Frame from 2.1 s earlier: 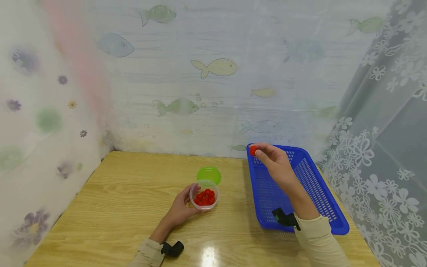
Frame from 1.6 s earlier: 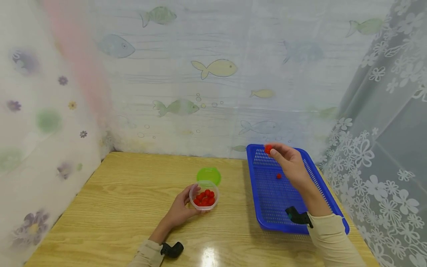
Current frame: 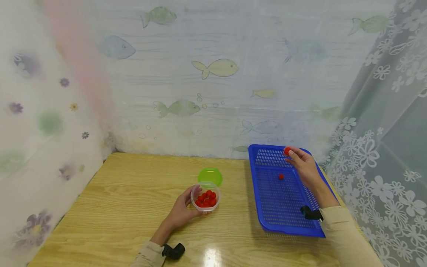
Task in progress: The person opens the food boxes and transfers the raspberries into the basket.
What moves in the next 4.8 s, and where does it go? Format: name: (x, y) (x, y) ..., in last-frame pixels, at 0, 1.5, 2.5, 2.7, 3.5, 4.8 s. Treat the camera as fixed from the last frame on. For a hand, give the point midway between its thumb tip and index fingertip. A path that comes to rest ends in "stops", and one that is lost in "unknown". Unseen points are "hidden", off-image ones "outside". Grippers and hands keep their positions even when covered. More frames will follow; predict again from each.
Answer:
red raspberry: (288, 151) (286, 212) stops
right hand: (284, 151) (261, 156) (209, 190) (207, 193) stops

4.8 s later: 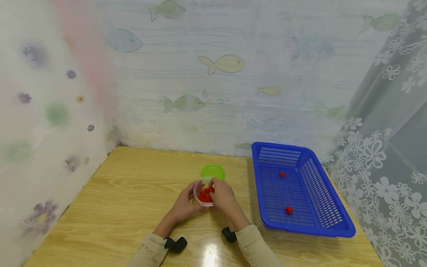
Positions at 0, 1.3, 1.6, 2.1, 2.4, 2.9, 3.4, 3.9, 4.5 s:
red raspberry: hidden hidden hidden (207, 188) (207, 186) (208, 183) (212, 178) stops
right hand: (208, 190) (206, 190) (205, 193) (206, 189) (206, 187) (206, 185) (211, 179) stops

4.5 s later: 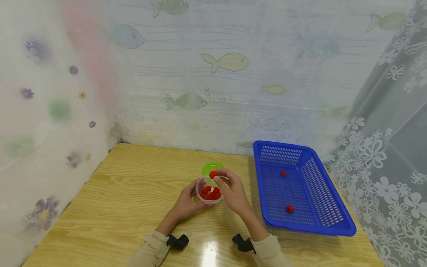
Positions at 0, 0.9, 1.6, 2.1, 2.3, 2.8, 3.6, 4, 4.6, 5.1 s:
red raspberry: (213, 174) (240, 156) (284, 144) (299, 145) (302, 146) (305, 148) (273, 173) stops
right hand: (212, 175) (232, 159) (264, 147) (282, 148) (287, 149) (291, 151) (292, 151) (293, 150) (283, 152) (253, 168)

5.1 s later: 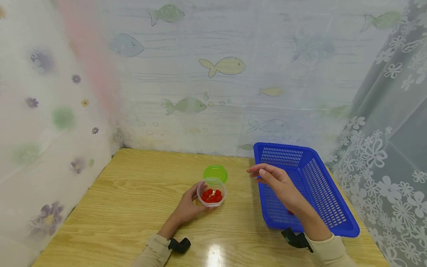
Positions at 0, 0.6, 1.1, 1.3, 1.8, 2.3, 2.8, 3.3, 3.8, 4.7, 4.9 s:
right hand: (252, 171) (221, 181) (217, 185) (214, 187) (212, 191) (214, 195) (210, 193) (210, 196) (207, 193) (209, 187) (210, 186)

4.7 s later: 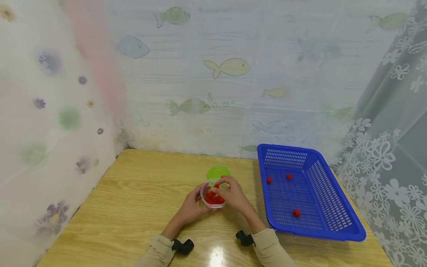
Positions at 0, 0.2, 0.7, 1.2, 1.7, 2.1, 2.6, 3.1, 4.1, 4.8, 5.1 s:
red raspberry: (216, 187) (217, 185) (218, 179) (218, 175) (224, 172) (243, 166) (273, 164) (293, 159) (302, 156) (280, 182) (280, 182)
right hand: (213, 188) (214, 187) (215, 180) (214, 175) (220, 173) (240, 167) (270, 163) (289, 159) (297, 156) stops

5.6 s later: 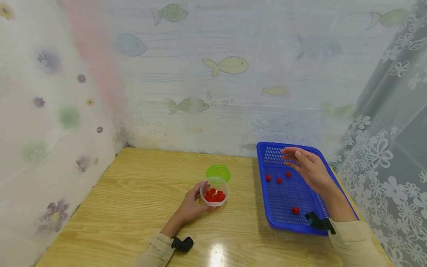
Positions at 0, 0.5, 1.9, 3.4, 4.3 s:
right hand: (287, 152) (256, 163) (213, 181) (207, 193) (207, 188)

